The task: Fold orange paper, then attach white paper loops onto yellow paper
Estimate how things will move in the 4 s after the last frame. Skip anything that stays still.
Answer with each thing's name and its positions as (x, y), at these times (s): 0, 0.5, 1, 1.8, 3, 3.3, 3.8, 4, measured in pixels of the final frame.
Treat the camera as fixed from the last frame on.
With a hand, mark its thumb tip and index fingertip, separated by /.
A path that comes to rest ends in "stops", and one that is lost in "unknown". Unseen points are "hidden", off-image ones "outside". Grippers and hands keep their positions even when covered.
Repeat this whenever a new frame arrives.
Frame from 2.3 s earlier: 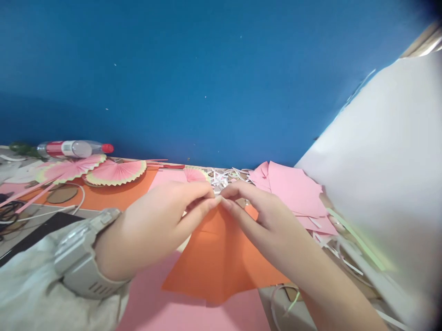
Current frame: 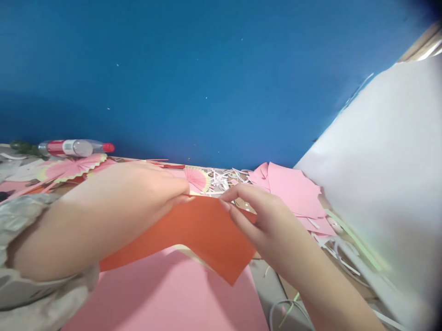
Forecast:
orange paper sheet: (193, 230) (182, 234) (195, 236) (202, 228) (210, 232) (212, 233) (195, 225) hidden
right hand: (231, 203)/(222, 207) (231, 204)/(221, 211) (233, 210)/(233, 225) (262, 201)/(262, 217) unknown

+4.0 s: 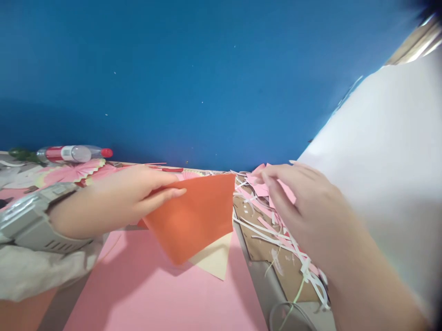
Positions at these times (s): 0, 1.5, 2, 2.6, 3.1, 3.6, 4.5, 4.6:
orange paper sheet: hidden hidden (167, 161) (157, 121) (197, 113) (192, 139) (120, 142) (120, 152)
right hand: (268, 182)/(257, 188) (100, 129)/(150, 119) (183, 123)/(196, 100) (337, 24)/(276, 76) (296, 55)/(288, 68) (367, 38)/(357, 53) (191, 93)/(201, 65) (156, 103)/(161, 112)

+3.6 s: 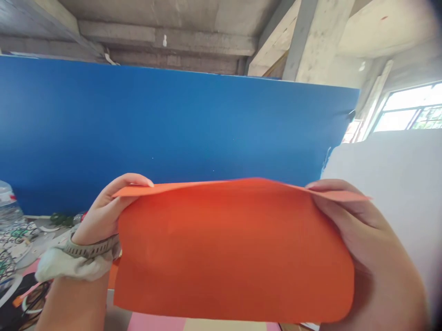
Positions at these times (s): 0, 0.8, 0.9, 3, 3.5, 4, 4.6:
orange paper sheet: (235, 250) (195, 252) (195, 258) hidden (180, 242) (187, 248) (220, 270)
left hand: (152, 186)/(149, 186) (201, 202)/(188, 171) (204, 212)/(195, 181) unknown
right hand: (311, 190)/(310, 192) (229, 219)/(227, 188) (213, 227)/(206, 217) (247, 205)/(251, 216) (201, 231)/(185, 190) (205, 216)/(192, 201) (226, 215)/(224, 230)

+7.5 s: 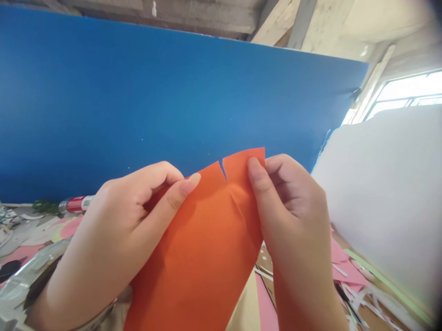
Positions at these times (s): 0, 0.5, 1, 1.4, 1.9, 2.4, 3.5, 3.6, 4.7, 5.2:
orange paper sheet: (197, 248) (194, 244) (219, 227) (214, 187) (206, 188) (204, 190) (205, 183) (205, 193) (196, 183) (195, 190)
orange paper strip: hidden hidden hidden hidden hidden hidden (282, 133) (281, 133) (270, 198) (279, 188)
left hand: (191, 181)/(176, 202) (193, 181)/(181, 199) (137, 148)/(144, 156) (165, 152)/(164, 164) (155, 147)/(153, 163) (152, 148)/(154, 164) (163, 151)/(169, 157) (161, 150)/(166, 161) (170, 154)/(171, 151) (167, 156)/(171, 154)
right hand: (252, 163)/(253, 188) (254, 162)/(250, 185) (293, 154)/(291, 168) (280, 151)/(290, 179) (296, 150)/(300, 179) (294, 149)/(292, 175) (274, 153)/(282, 179) (275, 152)/(292, 183) (276, 160)/(273, 171) unknown

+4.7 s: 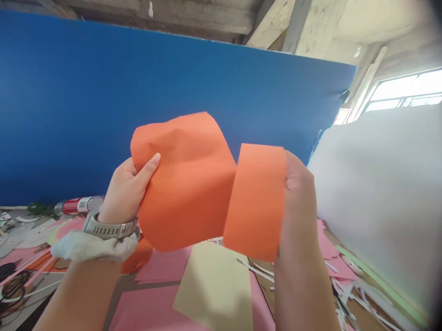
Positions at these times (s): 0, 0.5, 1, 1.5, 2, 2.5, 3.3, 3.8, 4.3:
orange paper sheet: (186, 184) (188, 190) (211, 201) (184, 183) (178, 181) (178, 181) (171, 182) (177, 185) (195, 176)
orange paper strip: (257, 198) (266, 187) (275, 179) (253, 148) (229, 177) (238, 176) (257, 168) (323, 198) (352, 270)
left hand: (162, 157)/(164, 153) (159, 158)/(164, 156) (174, 168)/(195, 176) (172, 159)/(173, 158) (144, 148)/(148, 165) (135, 145)/(140, 169) (130, 144)/(136, 164) (151, 155)/(153, 167) (163, 155)/(168, 148)

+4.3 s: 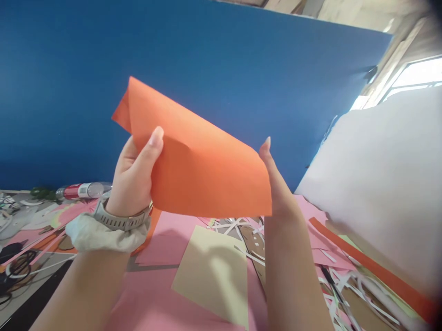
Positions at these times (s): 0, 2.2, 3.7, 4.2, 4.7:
orange paper sheet: (197, 161) outside (196, 283) stops
thin pale yellow paper strip: hidden outside (175, 299) (190, 289) (202, 280)
left hand: (161, 134)/(166, 126) outside (176, 286)/(179, 299) unknown
right hand: (267, 138)/(239, 157) outside unknown

